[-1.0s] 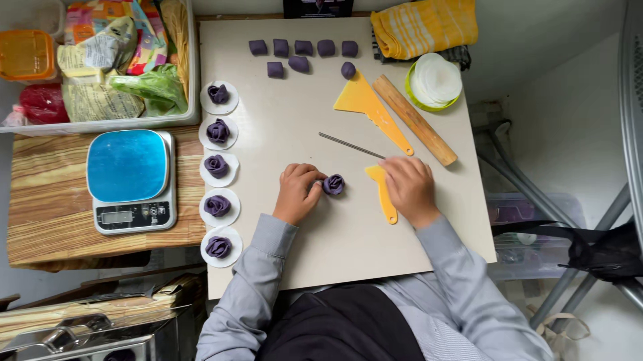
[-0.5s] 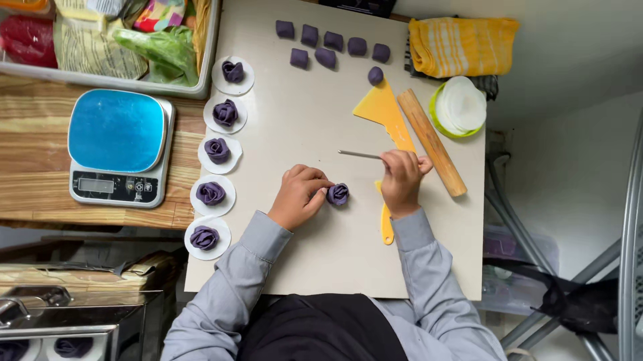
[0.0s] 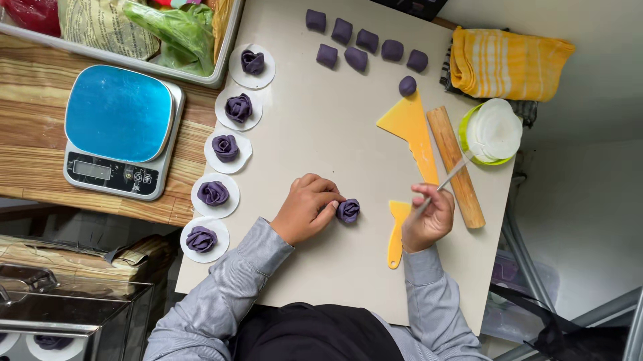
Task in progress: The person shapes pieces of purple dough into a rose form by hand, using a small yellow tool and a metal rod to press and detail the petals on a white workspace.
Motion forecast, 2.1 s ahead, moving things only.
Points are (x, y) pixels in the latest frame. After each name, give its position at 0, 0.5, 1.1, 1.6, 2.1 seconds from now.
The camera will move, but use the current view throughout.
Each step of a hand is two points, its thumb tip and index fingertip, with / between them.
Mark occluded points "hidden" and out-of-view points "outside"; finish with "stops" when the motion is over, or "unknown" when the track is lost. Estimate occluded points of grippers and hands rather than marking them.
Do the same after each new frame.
thin metal rod: (440, 187) (409, 213) (401, 215) (399, 218) (400, 221)
right hand: (419, 195)/(431, 187) (410, 220)/(392, 214) (396, 221)/(382, 214) (392, 225)/(378, 216) (394, 228)/(381, 217)

